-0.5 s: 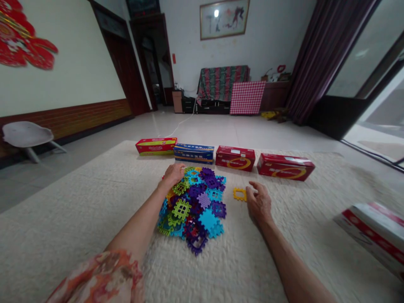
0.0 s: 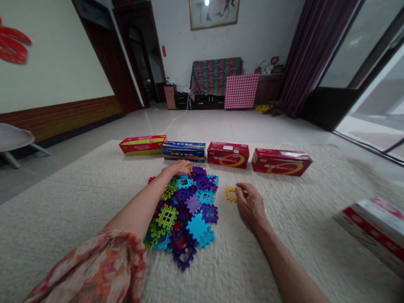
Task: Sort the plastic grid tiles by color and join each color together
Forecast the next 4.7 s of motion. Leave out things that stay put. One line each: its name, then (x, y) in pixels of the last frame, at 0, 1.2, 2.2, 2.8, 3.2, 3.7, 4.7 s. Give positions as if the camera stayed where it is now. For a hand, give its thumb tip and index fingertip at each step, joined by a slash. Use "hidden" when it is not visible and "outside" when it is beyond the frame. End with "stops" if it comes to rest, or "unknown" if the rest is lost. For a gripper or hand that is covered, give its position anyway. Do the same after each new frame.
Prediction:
yellow grid tile: (189, 167) (184, 162) (243, 200) (246, 202) (252, 204) (251, 203) hidden
yellow grid tile: hidden hidden hidden hidden (163, 177) (162, 178) (156, 161)
left hand: (187, 174)/(192, 169) (179, 161)/(181, 158) (232, 198)/(237, 187) (228, 197)/(232, 186) (223, 186)/(231, 178) (164, 174)/(163, 169) (155, 162)/(155, 161)
right hand: (238, 188)/(235, 186) (237, 193)/(233, 185) (248, 215)/(243, 189) (248, 211)/(242, 199) (250, 208)/(247, 195) (209, 195)/(201, 190) (183, 166)/(184, 165)

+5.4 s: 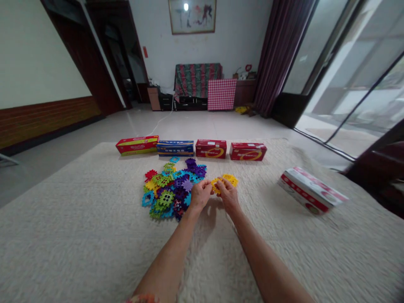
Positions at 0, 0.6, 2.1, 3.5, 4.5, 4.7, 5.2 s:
yellow grid tile: (214, 186) (232, 180) hidden hidden hidden hidden hidden
solid yellow tile: hidden hidden (173, 169) (220, 191) (217, 189) (217, 189) hidden
solid yellow tile: hidden hidden hidden hidden (151, 182) (142, 179) (159, 180)
left hand: (211, 185)/(214, 184) (224, 178)/(224, 175) (175, 174)/(174, 171) (206, 177)/(206, 170) (144, 182)/(145, 176) (135, 180)/(134, 174) (151, 179)/(154, 174)
right hand: (219, 180)/(217, 179) (233, 181)/(235, 172) (211, 190)/(206, 190) (224, 193)/(221, 188) (153, 198)/(155, 191) (155, 189)/(156, 189) (173, 171)/(172, 172)

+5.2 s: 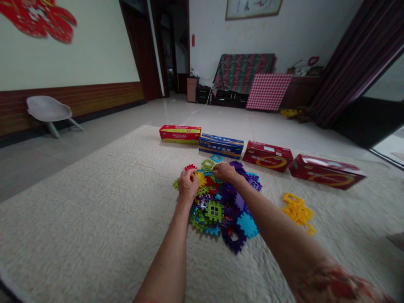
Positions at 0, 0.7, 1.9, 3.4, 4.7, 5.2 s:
solid yellow tile: (200, 179) (201, 179) (188, 171) (193, 172) (278, 197) hidden
left hand: (192, 176)/(195, 170) (195, 177)/(198, 171) (183, 173)/(183, 166) (186, 172)/(187, 166) (190, 171)/(191, 168) (209, 176)/(208, 176)
right hand: (216, 172)/(213, 173) (210, 176)/(208, 179) (196, 209)/(201, 205) (203, 204)/(205, 201) (289, 191)/(290, 187) (266, 204)/(259, 199)

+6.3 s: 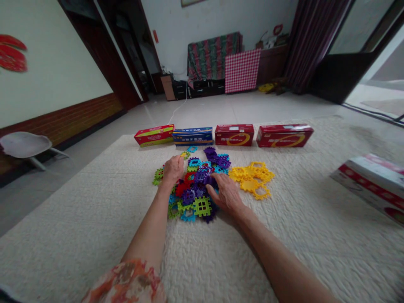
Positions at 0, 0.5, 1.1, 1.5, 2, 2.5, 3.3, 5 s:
pile of mixed-color grid tiles: (196, 185) (193, 189) (192, 191) (187, 195) (187, 195) (187, 195) (187, 195) hidden
solid yellow tile: (184, 157) (185, 162) (192, 166) (185, 170) (177, 163) (178, 163) (226, 175) hidden
yellow grid tile: hidden hidden hidden (191, 176) (191, 176) (189, 173) (233, 173) hidden
left hand: (182, 160)/(183, 165) (182, 161)/(184, 166) (189, 165)/(188, 169) (182, 170)/(181, 175) (176, 166)/(178, 169) (176, 164)/(178, 166) (221, 171)/(227, 167) unknown
right hand: (208, 186)/(209, 178) (196, 196)/(192, 187) (200, 193)/(195, 188) (200, 193)/(196, 189) (194, 175)/(193, 175) (187, 181)/(188, 173) (227, 170)/(229, 171) (272, 184)/(269, 177)

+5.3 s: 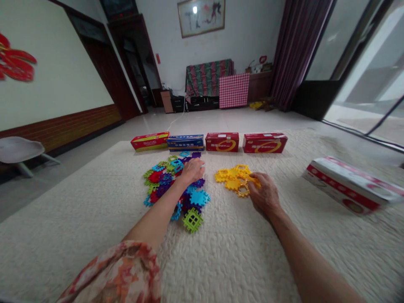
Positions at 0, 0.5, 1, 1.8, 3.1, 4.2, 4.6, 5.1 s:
solid yellow tile: hidden hidden hidden hidden (251, 174) (259, 166) stops
right hand: (250, 181)/(249, 176) (249, 182)/(248, 178) (250, 181)/(249, 176) (253, 169)/(252, 164) (252, 172)/(247, 166) (260, 171)/(258, 160) (261, 171)/(254, 164) (233, 180)/(232, 173)

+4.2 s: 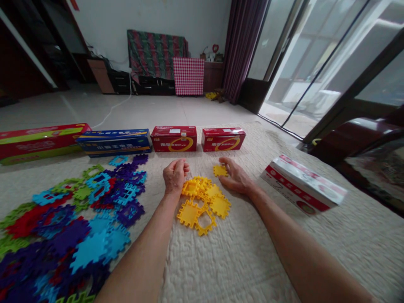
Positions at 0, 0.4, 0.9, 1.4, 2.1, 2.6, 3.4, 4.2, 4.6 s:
white and red carton: (304, 183) (304, 183) (304, 183) (304, 183) (304, 183) (305, 182) (302, 169) stops
yellow open-frame tile: hidden hidden (189, 187) (218, 166) (220, 167) (222, 168) (222, 168) (220, 166) (228, 162)
left hand: (183, 160)/(186, 160) (180, 159)/(182, 160) (172, 159)/(175, 160) (174, 159)/(177, 161) (177, 159)/(179, 161) (177, 160)/(179, 162) (179, 160)/(180, 162) stops
right hand: (222, 177)/(219, 162) (222, 176)/(215, 167) (190, 199)/(189, 187) (220, 174)/(214, 163) (223, 177)/(217, 161) (272, 177)/(277, 157) (283, 164)/(288, 146) (216, 172)/(216, 166) (225, 169)/(222, 157)

